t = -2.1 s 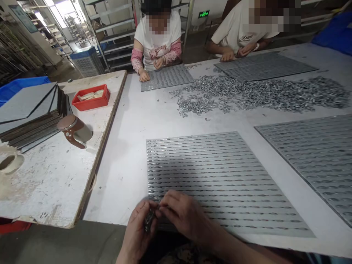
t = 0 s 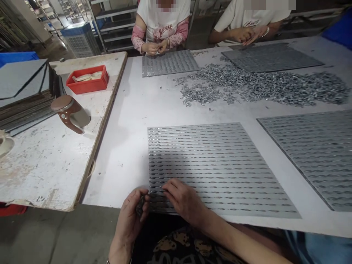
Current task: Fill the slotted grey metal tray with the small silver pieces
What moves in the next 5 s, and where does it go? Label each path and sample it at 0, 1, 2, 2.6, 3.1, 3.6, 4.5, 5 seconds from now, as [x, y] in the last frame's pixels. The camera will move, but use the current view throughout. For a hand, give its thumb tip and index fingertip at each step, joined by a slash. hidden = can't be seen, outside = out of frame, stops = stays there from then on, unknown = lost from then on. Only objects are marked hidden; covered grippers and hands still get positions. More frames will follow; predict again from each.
handful of small silver pieces: [140, 205] [139, 203] [137, 171] [135, 155] [137, 155] hidden hidden [149, 196]
left hand: [141, 191]/[146, 191] [144, 193]/[143, 192] [141, 159]/[139, 157] [138, 144]/[138, 144] [141, 145]/[141, 145] [151, 159]/[151, 163] [146, 178]/[143, 181] [153, 182]/[154, 179]
right hand: [167, 191]/[163, 192] [167, 190]/[166, 189] [174, 169]/[172, 172] [169, 166]/[168, 171] [167, 166]/[167, 171] [171, 169]/[171, 173] [170, 176]/[167, 179] [169, 175]/[167, 179]

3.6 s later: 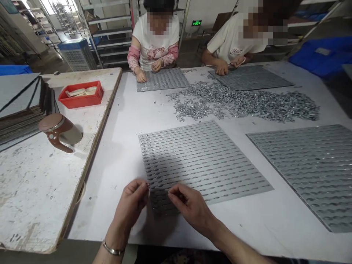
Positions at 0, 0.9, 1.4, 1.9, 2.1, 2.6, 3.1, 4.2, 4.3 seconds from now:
left hand: [147, 183]/[147, 187] [142, 206]/[139, 207] [150, 210]/[151, 204] [167, 216]/[171, 211] [168, 217]/[169, 222] [158, 216]/[159, 212] [150, 212]/[152, 214] [145, 213]/[145, 212] [146, 212]/[146, 211]
right hand: [169, 193]/[169, 197] [168, 200]/[165, 203] [167, 198]/[165, 202] [171, 221]/[169, 227] [174, 217]/[172, 223] [178, 204]/[172, 204] [167, 202]/[167, 207] [173, 209]/[167, 214] [173, 209]/[167, 215]

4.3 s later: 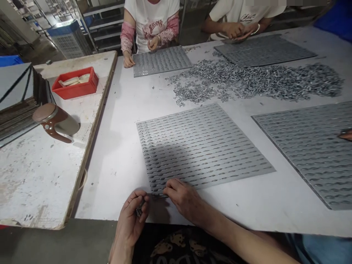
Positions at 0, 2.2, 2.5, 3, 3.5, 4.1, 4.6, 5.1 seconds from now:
handful of small silver pieces: [139, 210] [141, 116] [143, 121] [145, 126] [142, 125] [145, 128] [148, 132] hidden
left hand: [143, 195]/[143, 194] [133, 107]/[140, 103] [137, 112]/[144, 110] [149, 114]/[148, 120] [145, 119]/[144, 118] [144, 117]/[142, 120] [150, 122]/[148, 125] [156, 117]/[153, 126]
right hand: [170, 191]/[165, 197] [160, 126]/[161, 130] [144, 124]/[144, 129] [148, 113]/[152, 115] [153, 119]/[156, 123] [157, 125]/[156, 129] unknown

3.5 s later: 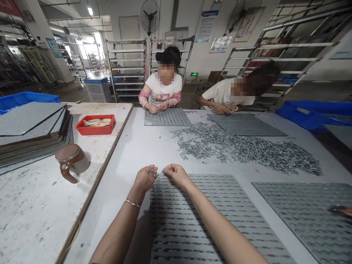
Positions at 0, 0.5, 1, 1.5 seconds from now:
handful of small silver pieces: [152, 173] [154, 177] [157, 182] hidden
left hand: [155, 167]/[154, 167] [155, 166]/[152, 168] [160, 172]/[157, 174] [169, 172]/[164, 179]

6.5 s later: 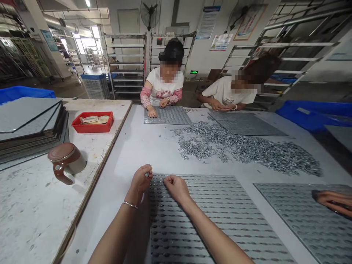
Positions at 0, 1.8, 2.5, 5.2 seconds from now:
handful of small silver pieces: [147, 175] [157, 182] hidden hidden
left hand: [153, 167]/[149, 166] [165, 175]/[163, 173] [168, 177]/[165, 178] [153, 169]/[153, 167]
right hand: [166, 180]/[165, 185] [168, 176]/[169, 177] [169, 175]/[170, 179] [192, 194]/[187, 192]

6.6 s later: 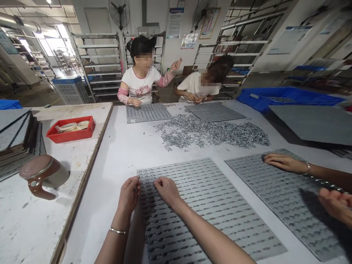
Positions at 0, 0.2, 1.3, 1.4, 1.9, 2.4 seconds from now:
left hand: [139, 177]/[139, 180] [140, 178]/[139, 181] [139, 177]/[138, 176] [139, 177]/[138, 179] [143, 179]/[143, 179] [156, 186]/[153, 189]
right hand: [157, 181]/[156, 187] [158, 183]/[157, 183] [162, 184]/[159, 184] [161, 187]/[159, 188] [160, 187]/[159, 187] [154, 188]/[156, 188]

